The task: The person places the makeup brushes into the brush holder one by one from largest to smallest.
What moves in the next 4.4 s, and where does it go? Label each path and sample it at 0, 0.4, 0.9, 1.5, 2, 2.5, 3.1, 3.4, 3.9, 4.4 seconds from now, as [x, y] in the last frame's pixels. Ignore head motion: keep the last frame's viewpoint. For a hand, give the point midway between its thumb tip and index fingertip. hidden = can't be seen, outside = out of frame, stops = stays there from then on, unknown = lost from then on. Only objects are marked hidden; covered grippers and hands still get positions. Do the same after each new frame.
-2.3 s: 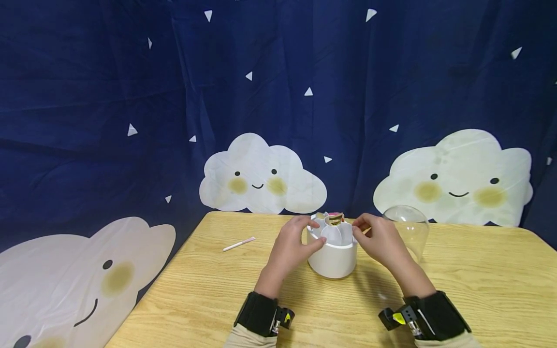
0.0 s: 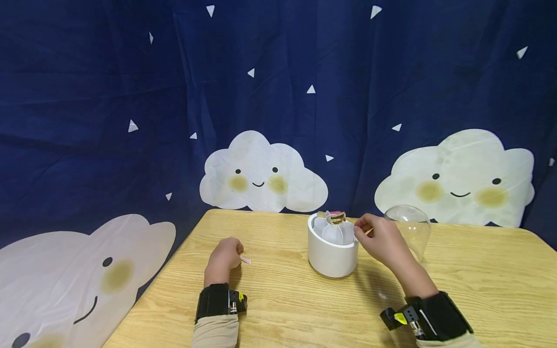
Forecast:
small pink makeup brush: [242, 258] [245, 255] [247, 249] [268, 223] [302, 213] [326, 213] [338, 216] [347, 213] [360, 212] [354, 216]
left hand: [243, 256] [243, 260] [247, 252] [270, 226] [304, 215] [324, 219] [334, 224] [320, 216] [315, 222] [319, 226]
right hand: [359, 229] [359, 229] [359, 229] [360, 227] [361, 223] [341, 218] [340, 220] [352, 211] [363, 209] [356, 219]

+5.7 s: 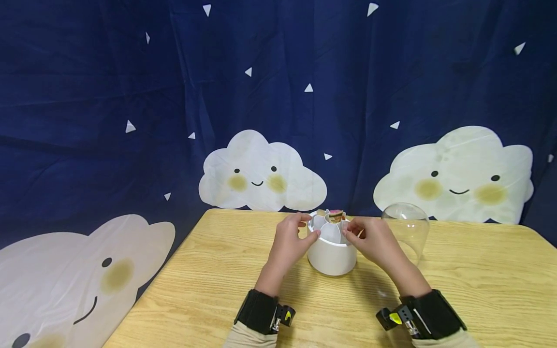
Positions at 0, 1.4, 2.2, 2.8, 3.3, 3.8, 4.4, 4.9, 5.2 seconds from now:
clear dome lid: [405, 232] [405, 232] [405, 232] [405, 232] [405, 232] [403, 234] [403, 235] [403, 235] [396, 223]
right hand: [347, 233] [366, 212] [388, 202] [387, 204] [388, 204] [396, 210] [397, 214] [400, 218] [396, 203]

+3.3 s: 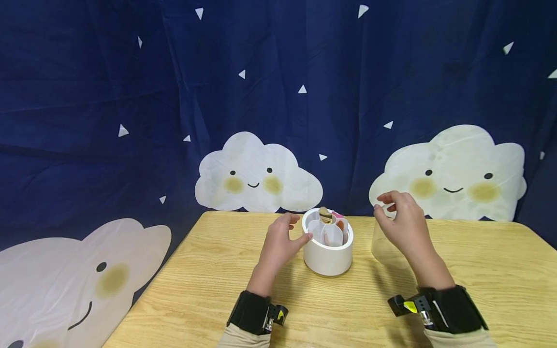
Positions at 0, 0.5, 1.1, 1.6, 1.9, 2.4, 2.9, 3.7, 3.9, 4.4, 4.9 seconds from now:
clear dome lid: [395, 234] [394, 233] [395, 234] [395, 234] [388, 223] [368, 185] [346, 195] [338, 202] [337, 203] [334, 208] [333, 209]
right hand: [381, 204] [390, 209] [391, 213] [394, 217] [389, 202] [388, 176] [358, 188] [349, 195] stops

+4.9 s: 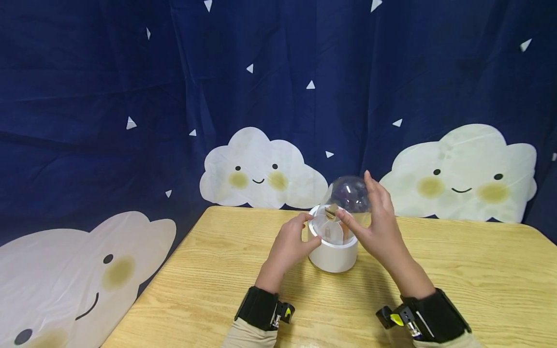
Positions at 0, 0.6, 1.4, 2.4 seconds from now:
left hand: [319, 228] [317, 226] [314, 207] [315, 209]

